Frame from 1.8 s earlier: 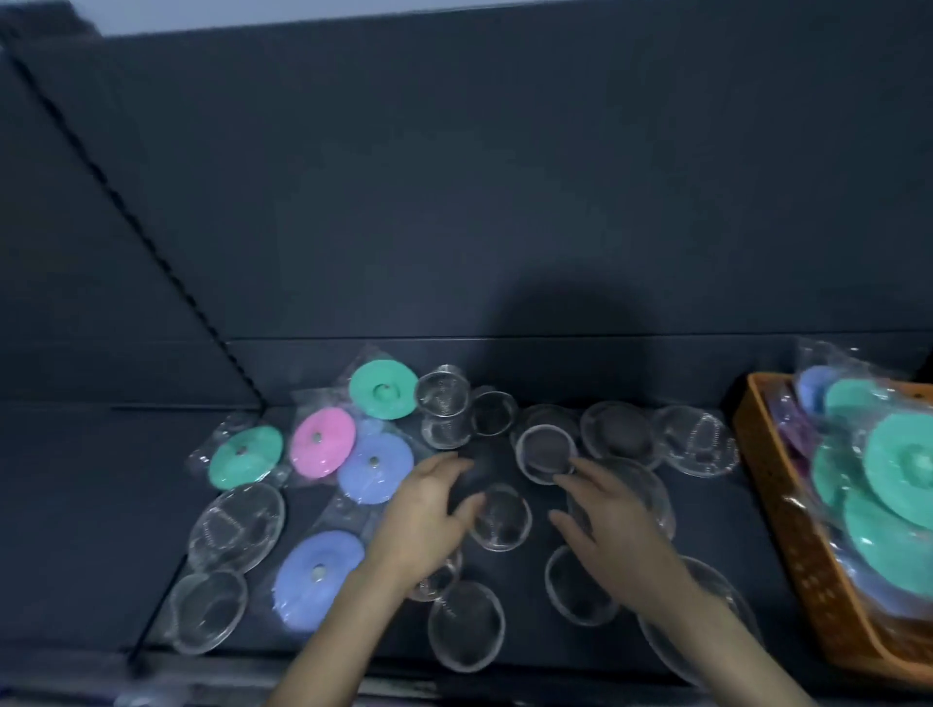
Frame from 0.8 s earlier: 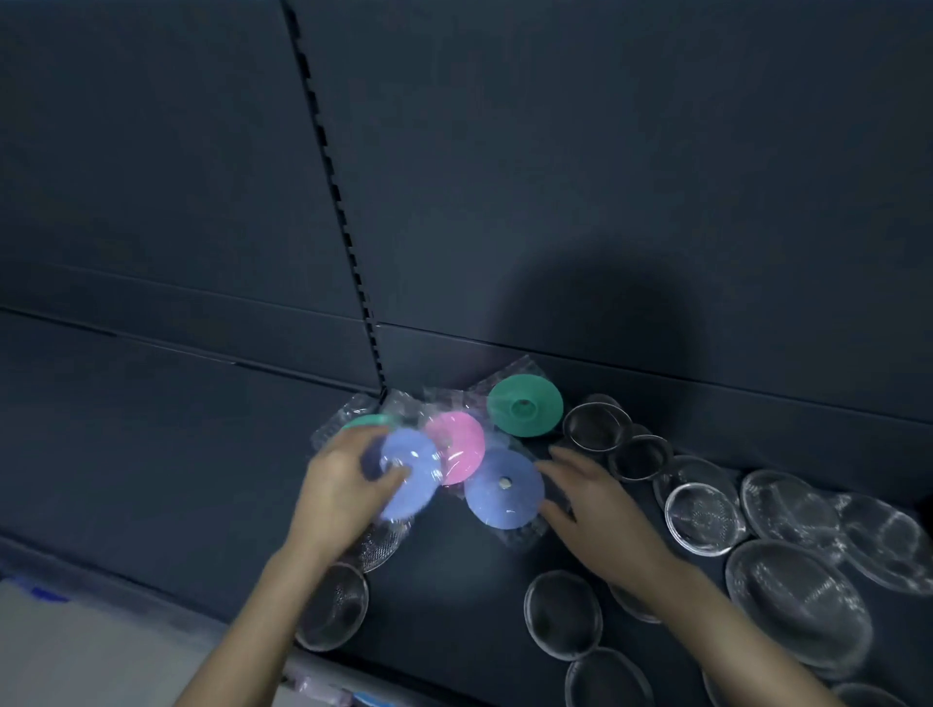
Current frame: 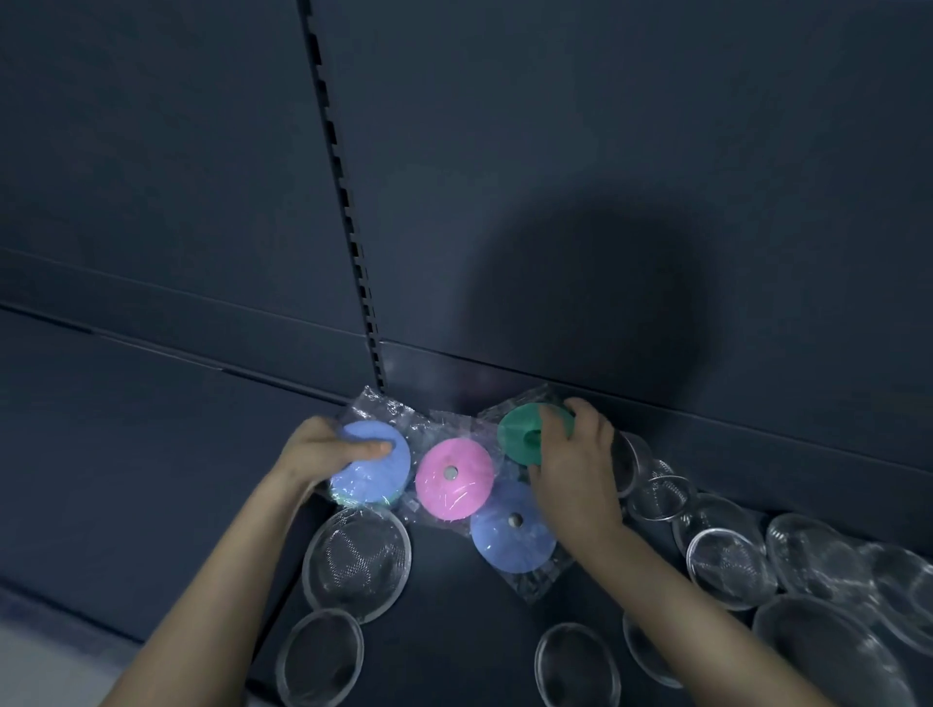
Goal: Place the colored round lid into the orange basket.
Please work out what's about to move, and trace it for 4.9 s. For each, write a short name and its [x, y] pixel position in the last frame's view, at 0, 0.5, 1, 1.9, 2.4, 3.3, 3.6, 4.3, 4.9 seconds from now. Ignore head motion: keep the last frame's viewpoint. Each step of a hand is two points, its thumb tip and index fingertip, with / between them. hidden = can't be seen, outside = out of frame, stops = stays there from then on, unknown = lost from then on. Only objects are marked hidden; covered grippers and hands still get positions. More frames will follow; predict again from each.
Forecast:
blue round lid in wrapper: [370, 462] [415, 452] [444, 466] [400, 457] [441, 495] [435, 457] [372, 489] [335, 515] [479, 498]
green round lid in wrapper: [364, 500] [422, 495] [441, 507] [427, 464] [419, 441] [386, 401] [318, 441] [283, 475] [416, 447]
pink round lid in wrapper: [453, 478] [453, 478] [453, 478] [425, 500] [440, 493] [473, 477] [446, 490] [392, 516] hidden
blue round lid in wrapper: [513, 526] [513, 526] [513, 526] [513, 526] [472, 539] [499, 544] [517, 525] [560, 479] [642, 485]
green round lid in wrapper: [529, 433] [530, 444] [532, 446] [503, 512] [508, 512] [526, 502] [506, 530] [513, 510] [591, 520]
blue round lid in wrapper: hidden hidden hidden [455, 447] [473, 436] [445, 376] hidden hidden hidden
left hand: [392, 449]/[371, 453] [422, 434]/[416, 437] [453, 442]/[439, 453] [403, 439]/[395, 437] [432, 494]/[428, 438] [420, 435]/[396, 402] [348, 466]/[322, 452] [312, 504]/[295, 483] [448, 478]/[428, 451]
right hand: [552, 482]/[551, 421] [551, 481]/[563, 423] [554, 454]/[560, 450] [499, 549]/[520, 531] [497, 542]/[534, 445] [522, 505]/[551, 505] [512, 522]/[535, 522] [558, 515]/[564, 532] [643, 535]/[651, 559]

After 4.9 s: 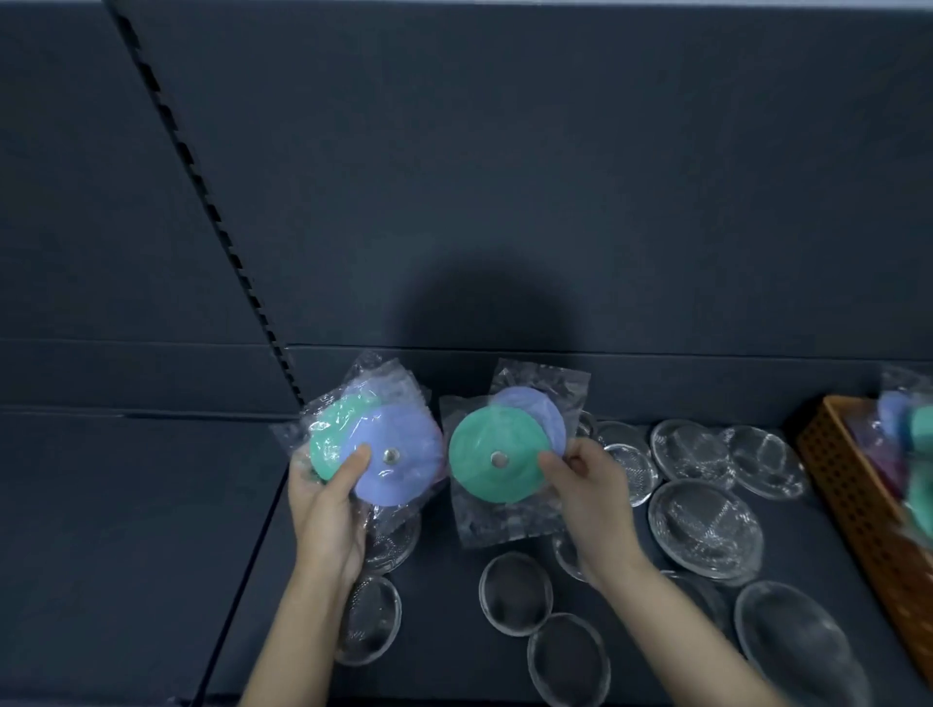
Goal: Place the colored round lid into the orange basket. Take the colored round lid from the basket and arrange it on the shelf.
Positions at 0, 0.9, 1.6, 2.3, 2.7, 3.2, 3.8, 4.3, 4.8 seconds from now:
orange plastic basket: [872, 510] [872, 510] [872, 510] [872, 510] [872, 510] [814, 536] [818, 536] [799, 521] [734, 493]
blue round lid in wrapper: [392, 455] [882, 444] outside outside outside outside outside outside outside
green round lid in wrapper: [335, 433] [826, 393] outside outside outside outside outside outside outside
blue round lid in wrapper: [534, 415] outside hidden hidden hidden outside outside outside outside
green round lid in wrapper: [499, 455] outside outside outside outside outside outside outside outside
blue round lid in wrapper: hidden [897, 364] outside outside outside outside outside outside outside
left hand: [368, 451]/[345, 432] [889, 425]/[798, 372] outside outside outside outside outside outside outside
right hand: [541, 456]/[549, 472] outside outside outside outside outside outside outside outside

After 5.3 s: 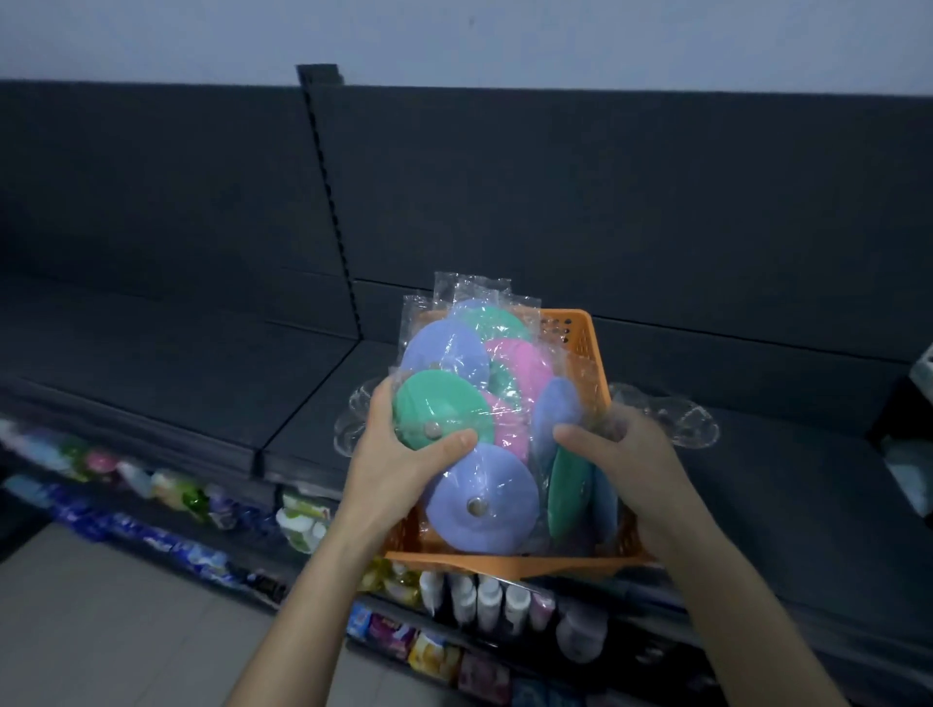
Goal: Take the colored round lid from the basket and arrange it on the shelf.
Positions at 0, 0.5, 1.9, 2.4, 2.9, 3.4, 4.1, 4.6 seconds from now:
orange plastic basket: [513, 449] [305, 453] outside outside [11, 311] [6, 313] [45, 314] [56, 317]
blue round lid in wrapper: [481, 499] [268, 510] outside outside outside outside outside outside
green round lid in wrapper: [442, 410] [222, 432] outside outside outside outside [7, 280] [10, 280]
pink round lid in wrapper: [509, 429] [285, 433] outside outside outside outside outside outside
blue round lid in wrapper: [555, 414] [358, 404] [55, 340] [45, 314] [59, 297] [58, 309] [91, 313] [104, 315]
green round lid in wrapper: [569, 490] [375, 472] [62, 378] [40, 346] [38, 325] [17, 330] [53, 331] [65, 335]
blue round lid in wrapper: [445, 351] [210, 372] outside outside outside outside [7, 253] [5, 251]
left hand: [473, 442]/[425, 370] [249, 453]/[187, 400] outside outside outside outside outside outside
right hand: [550, 432]/[559, 421] [330, 427]/[350, 413] [11, 339]/[28, 333] outside/[22, 304] [16, 287]/[23, 283] outside/[22, 303] [24, 277]/[52, 299] [48, 285]/[51, 298]

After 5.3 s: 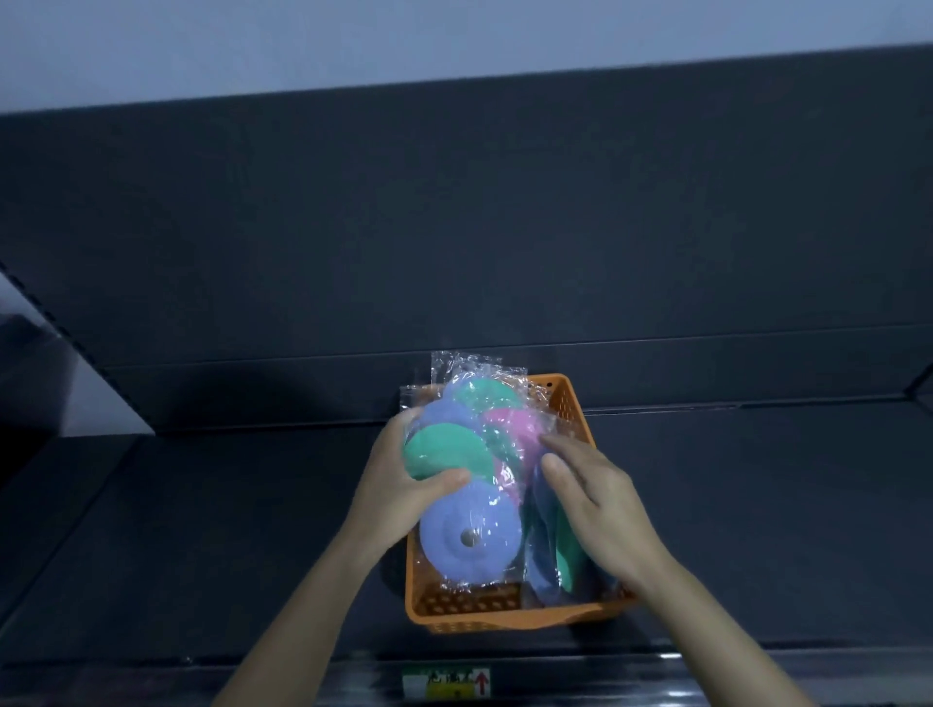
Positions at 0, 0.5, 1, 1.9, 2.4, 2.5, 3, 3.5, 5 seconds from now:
orange plastic basket: [513, 507] [505, 514] [563, 528] [634, 517] stops
blue round lid in wrapper: [469, 532] [466, 551] [376, 439] [281, 480] [335, 492] [337, 487] [361, 489] [371, 499] [179, 489]
green round lid in wrapper: [448, 455] [430, 476] [331, 412] [243, 476] [305, 508] [305, 508] [305, 508] [327, 524] [290, 522]
pink round lid in wrapper: [506, 484] [508, 520] [431, 449] [307, 513] [357, 524] [354, 522] [379, 529] [410, 477] [391, 494]
blue round lid in wrapper: [541, 532] [543, 558] [564, 474] [629, 499] stops
green round lid in wrapper: [569, 551] [569, 558] [591, 551] [631, 538] stops
blue round lid in wrapper: [443, 417] [456, 442] [361, 372] [253, 433] [250, 477] [250, 477] [252, 469] [254, 471] [173, 452]
left hand: [468, 479]/[443, 417] [455, 493]/[409, 407] [331, 403]/[339, 387] [219, 461]/[228, 455] [197, 488]/[199, 472] [201, 486]/[203, 473] [274, 512]/[280, 477] [308, 533]/[308, 484] [115, 474]/[135, 453]
right hand: [544, 459]/[538, 429] [547, 446]/[527, 429] [496, 433]/[494, 413] [293, 493]/[295, 494] [364, 508]/[349, 505] [360, 516]/[347, 512] [391, 496]/[383, 503] [413, 480]/[400, 491] [206, 481]/[201, 479]

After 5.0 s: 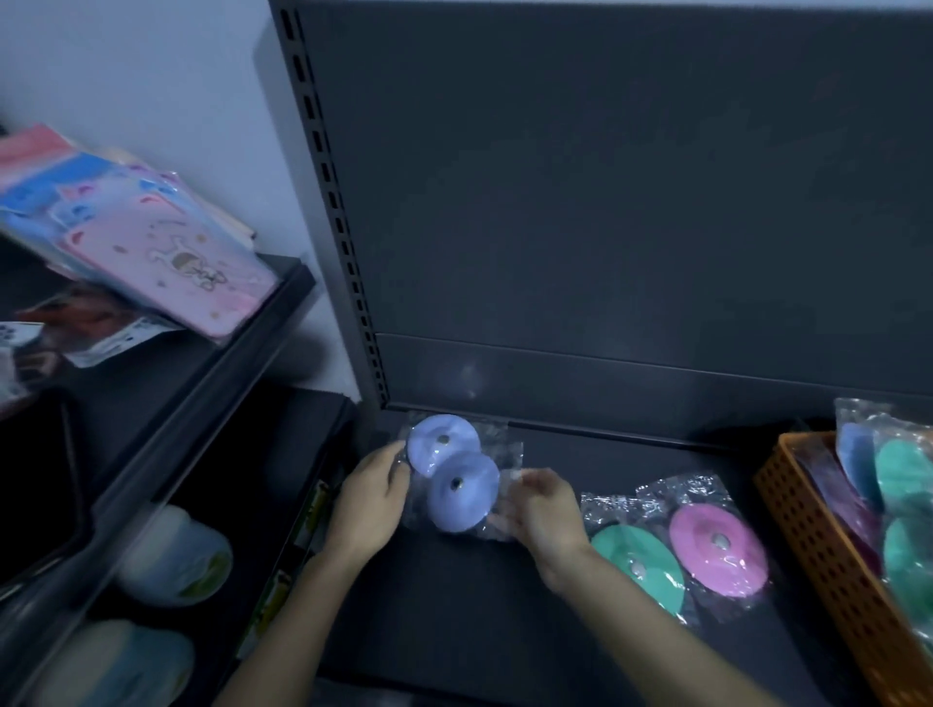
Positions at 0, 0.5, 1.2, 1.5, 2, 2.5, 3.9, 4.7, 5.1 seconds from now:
blue round lid in wrapper: [462, 491] [442, 500] [419, 487] stops
green round lid in wrapper: [639, 570] [639, 570] [639, 570] [643, 575] [575, 489] [579, 465] [584, 457] [574, 455] [571, 455]
pink round lid in wrapper: [719, 550] [719, 550] [719, 550] [727, 538] [707, 523] [703, 485] [700, 467] [705, 473] [705, 473]
blue round lid in wrapper: [443, 443] [443, 442] [422, 432] stops
left hand: [401, 463]/[412, 439] [429, 483]/[411, 440] [485, 500]/[479, 442] [621, 590]/[633, 543] [582, 536]/[543, 498] [586, 516]/[571, 471] [593, 494]/[577, 441] [457, 477]/[440, 433] [472, 470]/[451, 422]
right hand: [506, 491]/[506, 490] [492, 512]/[493, 494] [641, 560]/[653, 545] [687, 567]/[668, 536] [696, 543]/[706, 516] [702, 496]/[686, 463] [693, 479]/[683, 443] [581, 515]/[578, 470] [602, 509]/[606, 472]

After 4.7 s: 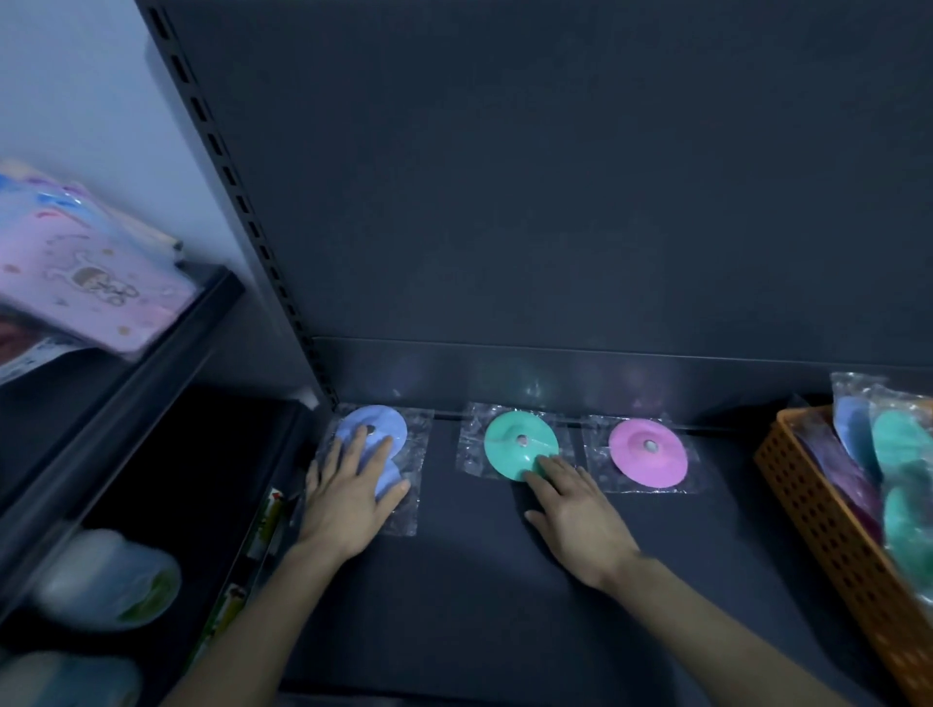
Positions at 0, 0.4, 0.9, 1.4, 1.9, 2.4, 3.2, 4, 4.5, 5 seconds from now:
green round lid in wrapper: outside outside outside outside outside outside outside [825, 477] [789, 474] [730, 473]
green round lid with knob: outside outside outside outside outside outside [906, 485] [859, 544] [851, 527] [803, 488]
left hand: [403, 477]/[387, 433] [416, 469]/[395, 421] [535, 486]/[519, 430] [686, 519]/[675, 476] outside outside [919, 438]/[919, 447] [878, 448]/[878, 472] [864, 487]/[838, 466] [795, 501]/[768, 444]
right hand: [526, 504]/[524, 459] [547, 496]/[551, 459] [621, 477]/[637, 442] [842, 521]/[835, 497] outside outside outside outside outside outside

